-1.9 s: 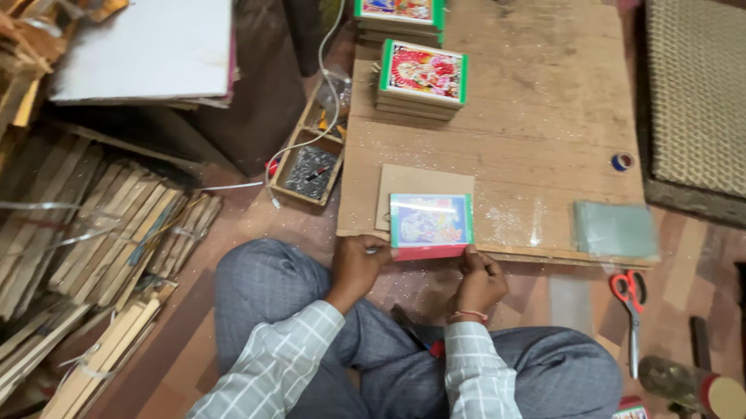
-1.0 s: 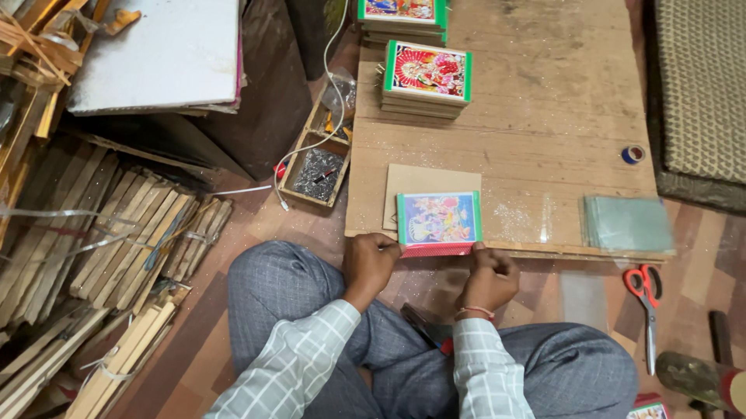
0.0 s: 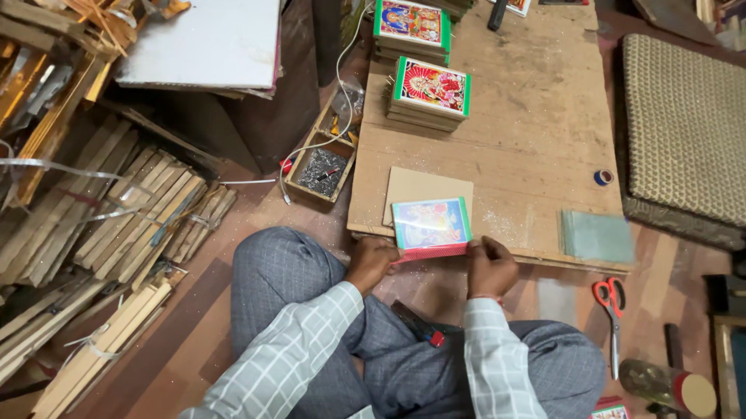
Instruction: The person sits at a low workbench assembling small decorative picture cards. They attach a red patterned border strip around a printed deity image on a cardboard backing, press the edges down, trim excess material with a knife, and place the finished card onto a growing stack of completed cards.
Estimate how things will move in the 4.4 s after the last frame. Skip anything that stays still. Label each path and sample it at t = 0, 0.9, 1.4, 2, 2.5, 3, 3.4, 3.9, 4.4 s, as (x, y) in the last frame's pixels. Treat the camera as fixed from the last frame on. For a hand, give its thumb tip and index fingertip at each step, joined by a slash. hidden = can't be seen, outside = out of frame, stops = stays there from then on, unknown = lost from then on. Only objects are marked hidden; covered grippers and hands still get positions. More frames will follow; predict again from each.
blue deity picture card: (430, 226) (429, 226) (431, 230) (448, 224) (434, 217) (438, 216) (438, 216) (429, 213) (420, 212)
red tape roll: (390, 269) (391, 265) (424, 272) (473, 282) (477, 262) (481, 244) (478, 241) (485, 237) (484, 238)
left hand: (399, 253)/(398, 257) (399, 251)/(398, 256) (405, 261)/(405, 266) (427, 217)/(415, 189) (427, 193)/(425, 186) (420, 191)/(419, 189) (420, 188)/(418, 193) (420, 183)/(416, 192) (409, 173)/(416, 182)
right hand: (475, 244)/(481, 240) (465, 270)/(459, 242) (429, 255)/(421, 257) (463, 245)/(470, 245) (463, 227)/(460, 225) (474, 222)/(475, 221) (479, 221)/(479, 221) (450, 233)/(451, 210) (440, 210)/(435, 200)

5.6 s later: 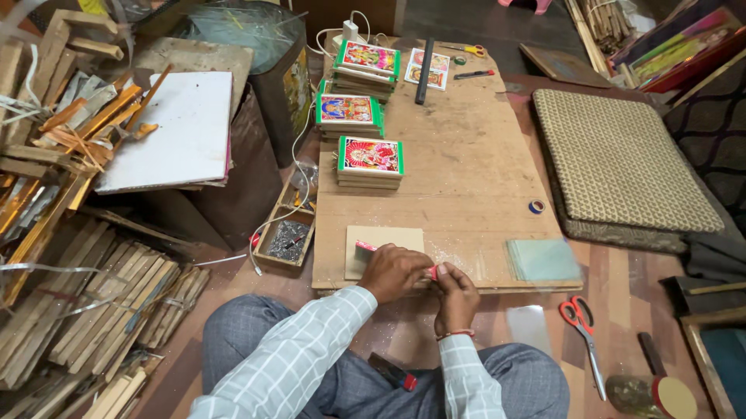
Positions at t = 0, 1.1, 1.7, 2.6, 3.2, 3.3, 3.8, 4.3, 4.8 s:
blue deity picture card: (385, 256) (392, 256) (404, 276) (397, 274) stops
red tape roll: (435, 274) hidden (406, 323) (401, 323) hidden hidden hidden hidden hidden
left hand: (424, 273)/(429, 266) (366, 243)/(367, 239) (402, 355)/(405, 332) (404, 352)/(402, 331) (379, 324)/(373, 322) (363, 316)/(355, 317) (372, 313)/(367, 306) (372, 309)/(371, 310) (372, 306)/(368, 311)
right hand: (443, 270)/(445, 264) (425, 262)/(425, 256) (424, 297)/(420, 299) (415, 295)/(412, 297) (414, 294)/(410, 295) (414, 294)/(410, 294) (429, 308)/(431, 299) (421, 315)/(424, 311) (418, 314)/(421, 310)

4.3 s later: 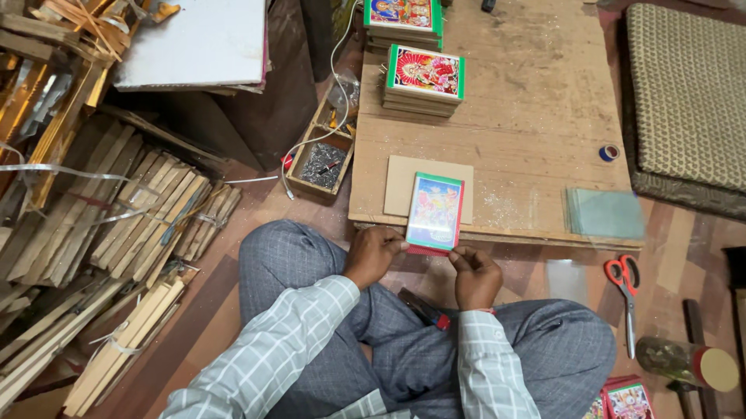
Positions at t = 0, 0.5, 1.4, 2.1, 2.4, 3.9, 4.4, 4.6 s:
blue deity picture card: (435, 213) (433, 213) (433, 210) (451, 195) (455, 195) (447, 193) stops
red tape roll: hidden hidden (402, 255) hidden hidden (484, 209) (494, 195) (495, 193)
left hand: (405, 244)/(403, 245) (405, 241)/(401, 245) (407, 244)/(407, 247) (439, 198)/(433, 174) (462, 193)/(458, 182) (436, 171)/(436, 175) stops
right hand: (454, 255)/(457, 251) (451, 254)/(455, 250) (423, 243)/(449, 243) (482, 213)/(489, 213) (475, 197)/(478, 196) (470, 184)/(474, 186) (452, 196)/(445, 178) (452, 192)/(447, 177)

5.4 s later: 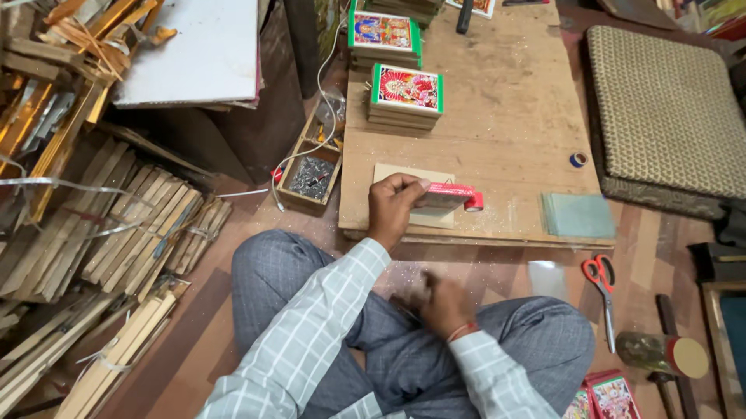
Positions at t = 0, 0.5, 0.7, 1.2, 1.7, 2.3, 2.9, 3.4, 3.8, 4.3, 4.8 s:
utility knife with red end: (408, 306) (450, 270) (464, 259) (469, 234) (466, 233) (474, 222) (449, 233) (458, 244) (431, 279) (402, 316) (402, 316)
right hand: (417, 293)/(421, 272) (460, 291)/(448, 276) (469, 275)/(458, 271) (464, 250)/(477, 226) (461, 250)/(474, 226) (472, 242)/(485, 215) (447, 250)/(458, 224) (453, 258)/(462, 243) (408, 295)/(417, 278) (462, 192)/(461, 195) (459, 208)/(461, 194)

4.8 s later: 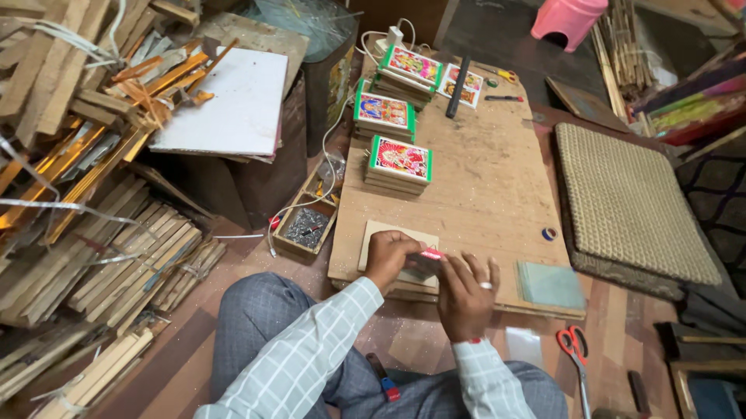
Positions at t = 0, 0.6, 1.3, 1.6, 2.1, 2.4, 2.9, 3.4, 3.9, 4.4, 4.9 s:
left hand: (421, 245)/(417, 250) (413, 258)/(423, 243) (410, 250)/(409, 239) (420, 246)/(422, 241) (415, 247)/(426, 238) (411, 250)/(435, 236) (410, 252)/(436, 239) (407, 252)/(438, 241) (419, 249)/(424, 228) (415, 250)/(419, 232) (409, 257)/(430, 250)
right hand: (443, 271)/(445, 258) (439, 255)/(439, 248) (439, 258)/(441, 249) (440, 254)/(444, 243) (392, 281)/(402, 284) (391, 285)/(403, 279) (388, 295)/(402, 286) (388, 304)/(393, 285) (437, 254)/(437, 248) (435, 258)/(433, 247) (438, 264)/(440, 255)

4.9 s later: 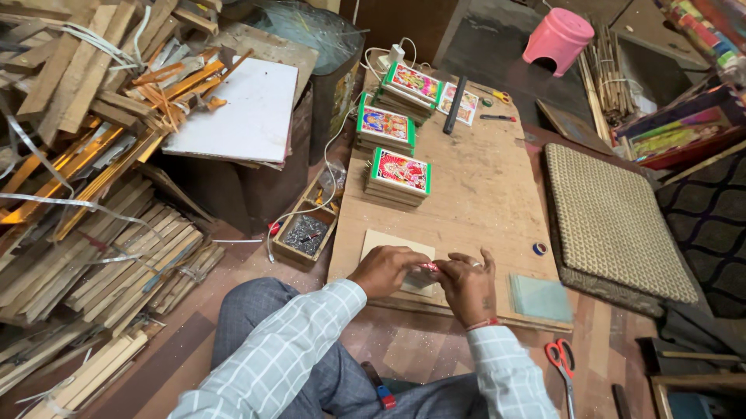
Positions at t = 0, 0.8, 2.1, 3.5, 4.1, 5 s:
blue deity picture card: (420, 276) (421, 270) (390, 286) (396, 292) stops
left hand: (407, 268)/(428, 261) (412, 261)/(424, 247) (407, 348)/(407, 339) (359, 307)/(357, 300) (359, 307)/(355, 305) (358, 306)/(352, 307)
right hand: (434, 275)/(436, 267) (442, 271)/(439, 260) (419, 307)/(415, 310) (423, 331)/(427, 325) (424, 329)/(428, 323) (424, 327)/(428, 319)

